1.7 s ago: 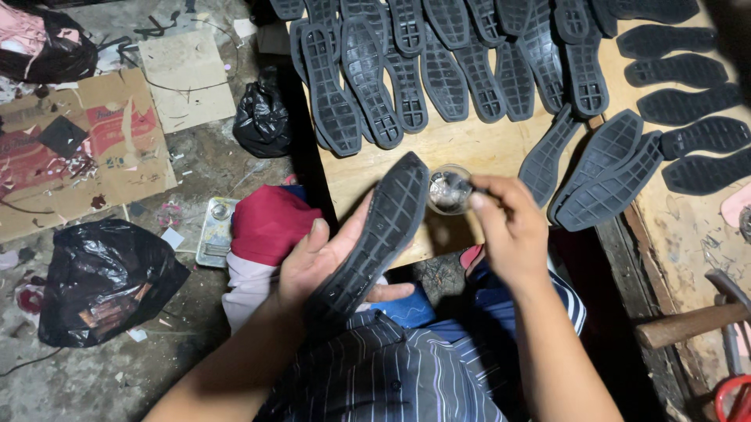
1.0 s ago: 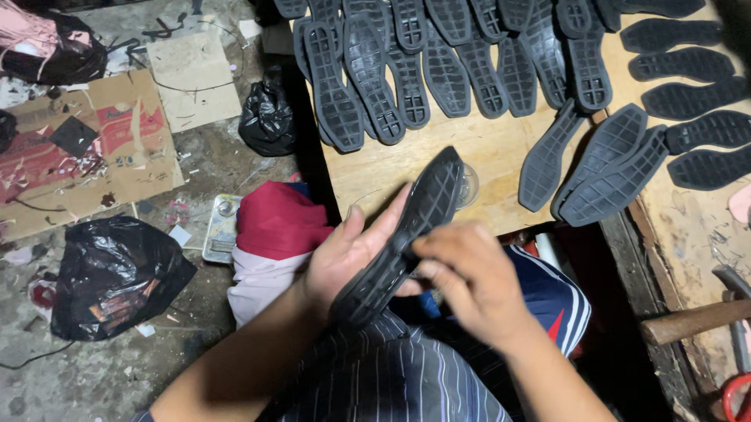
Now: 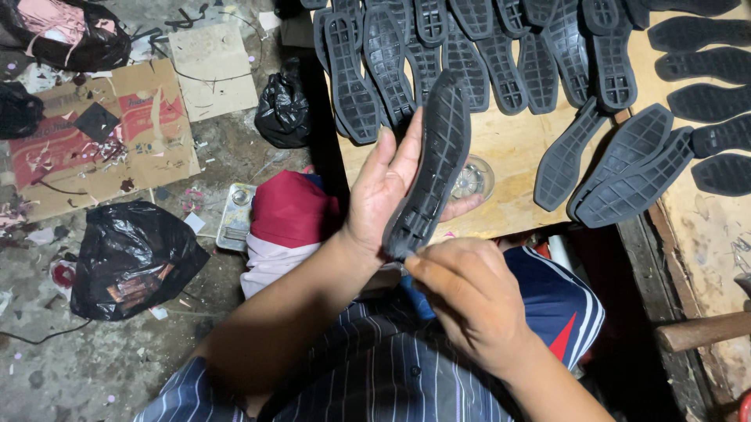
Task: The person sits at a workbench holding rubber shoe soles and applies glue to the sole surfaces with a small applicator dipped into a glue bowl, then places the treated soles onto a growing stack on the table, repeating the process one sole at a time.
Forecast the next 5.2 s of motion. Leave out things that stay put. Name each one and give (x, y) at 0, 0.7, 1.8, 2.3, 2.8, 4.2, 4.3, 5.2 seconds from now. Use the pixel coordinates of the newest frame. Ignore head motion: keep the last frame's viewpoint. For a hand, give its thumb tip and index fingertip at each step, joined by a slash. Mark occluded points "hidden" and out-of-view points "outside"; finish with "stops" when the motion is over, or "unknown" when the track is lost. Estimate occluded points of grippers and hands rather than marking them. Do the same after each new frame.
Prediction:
black rubber shoe sole: (432, 170) (422, 177) (412, 200) (416, 207) (406, 231) (396, 271) (396, 278) (388, 262)
small glue applicator: (405, 256) (411, 275) (458, 214) (458, 230) (452, 249) (455, 236) (433, 245) (487, 223)
left hand: (379, 130)/(434, 104) (356, 134)/(426, 112) (376, 166)/(417, 130) (384, 170)/(422, 145) (387, 217)/(419, 178) (387, 255)/(429, 227) (389, 255)/(435, 228) (375, 250)/(419, 209)
right hand: (422, 289)/(416, 264) (428, 300)/(423, 282) (472, 234)/(472, 213) (462, 243)/(466, 226) (468, 253)/(471, 237) (461, 250)/(467, 233) (445, 263)/(454, 244) (497, 251)/(500, 232)

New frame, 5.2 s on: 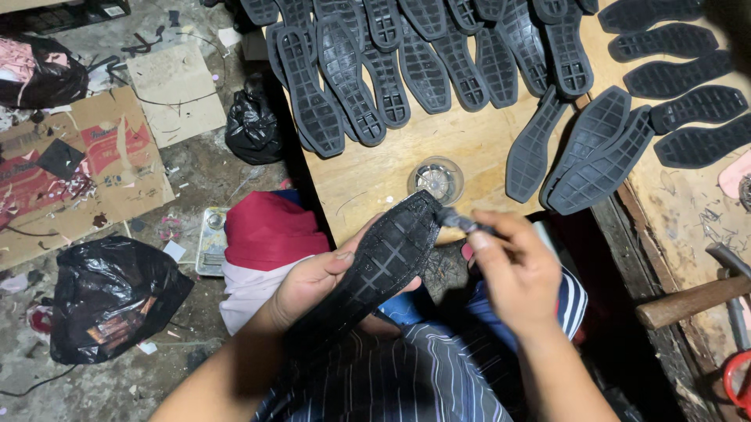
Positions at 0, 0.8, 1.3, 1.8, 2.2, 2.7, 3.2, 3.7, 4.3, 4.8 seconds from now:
black rubber shoe sole: (366, 274) (390, 246) (388, 224) (386, 206) (391, 216) (395, 254) (382, 227) (393, 75) (394, 97) (385, 55)
small glue applicator: (461, 223) (391, 274) (400, 264) (381, 295) (420, 242) (408, 269) (535, 252) (522, 263) (513, 262) (507, 261)
left hand: (351, 265)/(393, 216) (362, 198)/(415, 183) (369, 182)/(410, 159) (372, 158)/(415, 153) (373, 182)/(410, 168) (380, 216)/(424, 195) (374, 187)/(392, 179) (385, 73)/(398, 58) (385, 81)/(406, 84) (416, 100)/(432, 88)
right hand: (473, 250)/(474, 230) (411, 279)/(408, 262) (408, 278)/(405, 260) (406, 297)/(402, 283) (425, 269)/(425, 255) (433, 270)/(432, 253) (551, 261)/(548, 249) (536, 271)/(535, 260) (523, 271)/(524, 261) (515, 270)/(517, 261)

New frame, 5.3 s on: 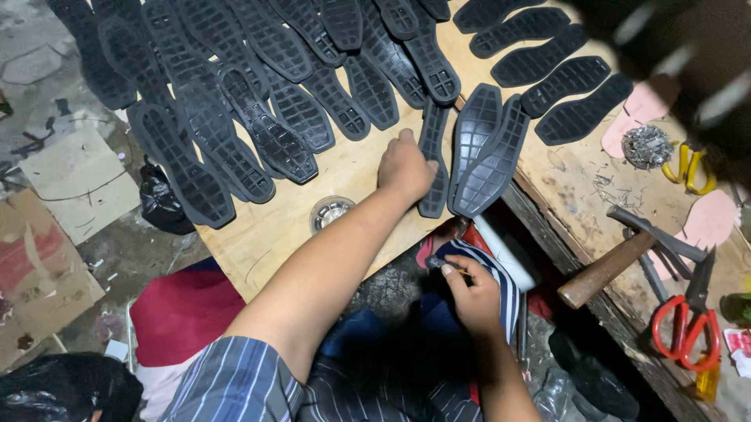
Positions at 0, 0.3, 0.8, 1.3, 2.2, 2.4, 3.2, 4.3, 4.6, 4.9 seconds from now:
black rubber shoe sole: (434, 158) (436, 171) (241, 361) (203, 393) (235, 382) (246, 383) (226, 383) (213, 388) (190, 384) (201, 373)
small glue applicator: (441, 264) (443, 261) (443, 254) (350, 215) (362, 251) (331, 280) (341, 267) (360, 222) (342, 213) (345, 207)
left hand: (434, 162)/(412, 140) (435, 149)/(431, 151) (239, 329)/(253, 257) (209, 378)/(247, 315) (237, 370)/(291, 269) (246, 381)/(302, 274) (225, 386)/(287, 283) (201, 369)/(292, 293) (182, 372)/(265, 295) (190, 369)/(270, 285)
right hand: (446, 270)/(448, 257) (442, 266)/(445, 256) (452, 260)/(450, 246) (358, 221)/(353, 206) (378, 267)/(375, 239) (348, 297)/(343, 274) (360, 280)/(354, 262) (378, 237)/(374, 220) (351, 221)/(348, 209) (356, 213)/(354, 201)

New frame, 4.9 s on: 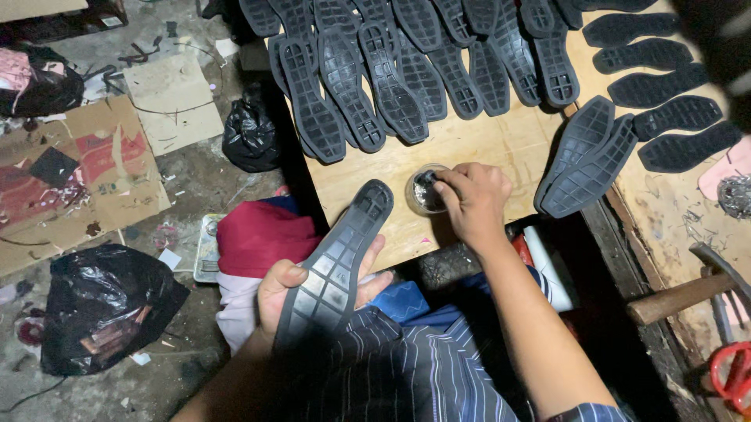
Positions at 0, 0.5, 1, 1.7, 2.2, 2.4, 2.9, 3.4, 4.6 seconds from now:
black rubber shoe sole: (333, 270) (353, 272) (359, 260) (348, 251) (382, 231) (389, 223) (401, 197) (404, 201) (407, 244)
small glue applicator: (431, 179) (437, 216) (394, 270) (428, 199) (419, 238) (420, 245) (397, 285) (399, 281) (429, 227)
left hand: (297, 273)/(365, 225) (309, 290)/(381, 219) (319, 265)/(383, 205) (315, 253)/(374, 215) (349, 233)/(402, 185) (355, 223)/(408, 172) (366, 191)/(414, 143) (378, 184)/(420, 144) (363, 201)/(434, 192)
right hand: (440, 188)/(440, 176) (458, 233)/(454, 218) (413, 286)/(410, 270) (435, 203)/(436, 195) (441, 249)/(434, 234) (441, 260)/(435, 244) (428, 290)/(422, 272) (421, 304)/(418, 285) (434, 257)/(436, 238)

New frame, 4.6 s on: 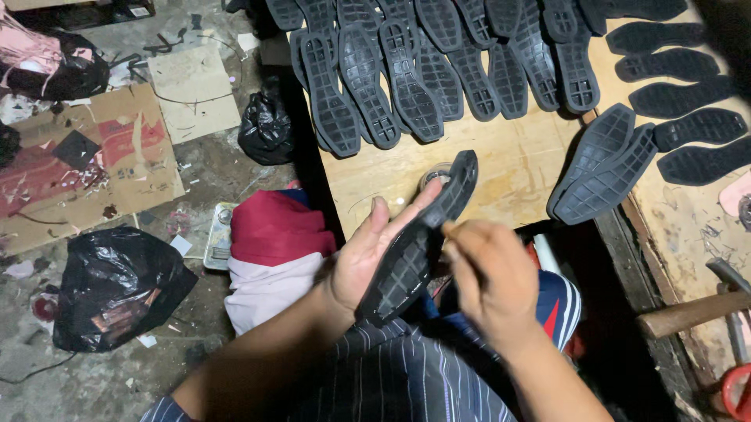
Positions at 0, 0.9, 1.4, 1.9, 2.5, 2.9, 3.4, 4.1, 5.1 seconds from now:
black rubber shoe sole: (417, 240) (394, 259) (404, 240) (393, 201) (388, 195) (396, 225) (385, 244) (376, 267) (391, 252)
small glue applicator: (440, 224) (414, 233) (431, 207) (377, 271) (393, 272) (431, 232) (459, 219) (450, 225) (461, 202)
left hand: (375, 196)/(446, 191) (343, 207)/(426, 204) (354, 187)/(430, 182) (346, 149)/(400, 134) (326, 150)/(396, 130) (356, 182)/(418, 169) (348, 232)/(409, 189) (341, 255)/(410, 223) (350, 227)/(420, 204)
right hand: (443, 255)/(447, 235) (433, 252)/(436, 230) (439, 231)/(440, 209) (394, 300)/(389, 276) (417, 292)/(415, 270) (449, 251)/(448, 232) (473, 236)/(475, 216) (468, 243)/(472, 225) (457, 226)/(459, 209)

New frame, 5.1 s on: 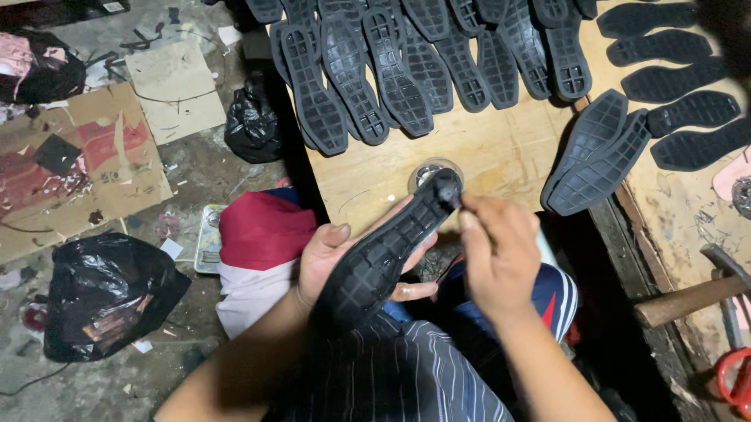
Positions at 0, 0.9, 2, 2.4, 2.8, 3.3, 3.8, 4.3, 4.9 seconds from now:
black rubber shoe sole: (384, 252) (396, 195) (397, 234) (428, 191) (449, 97) (433, 101) (428, 68) stops
small glue applicator: (452, 199) (424, 232) (426, 251) (544, 255) (534, 246) (525, 242) (510, 218) (470, 202) (470, 202)
red and pale pink cloth: (261, 258) (261, 258) (261, 258) (261, 258) (261, 258) (261, 258) (261, 258) (290, 257) (273, 269)
left hand: (339, 229)/(411, 202) (338, 147)/(412, 131) (352, 195)/(422, 184) (419, 170)/(432, 154) (432, 77)/(440, 85) (438, 66)/(437, 68) (336, 236)/(339, 220) (307, 307)/(314, 295) (379, 373)/(379, 282)
right hand: (449, 224)/(450, 206) (429, 269)/(425, 250) (458, 258)/(456, 240) (559, 262)/(558, 253) (542, 256)/(542, 248) (528, 253)/(531, 245) (509, 237)/(518, 227) (365, 311)/(359, 260) (282, 264)/(261, 257)

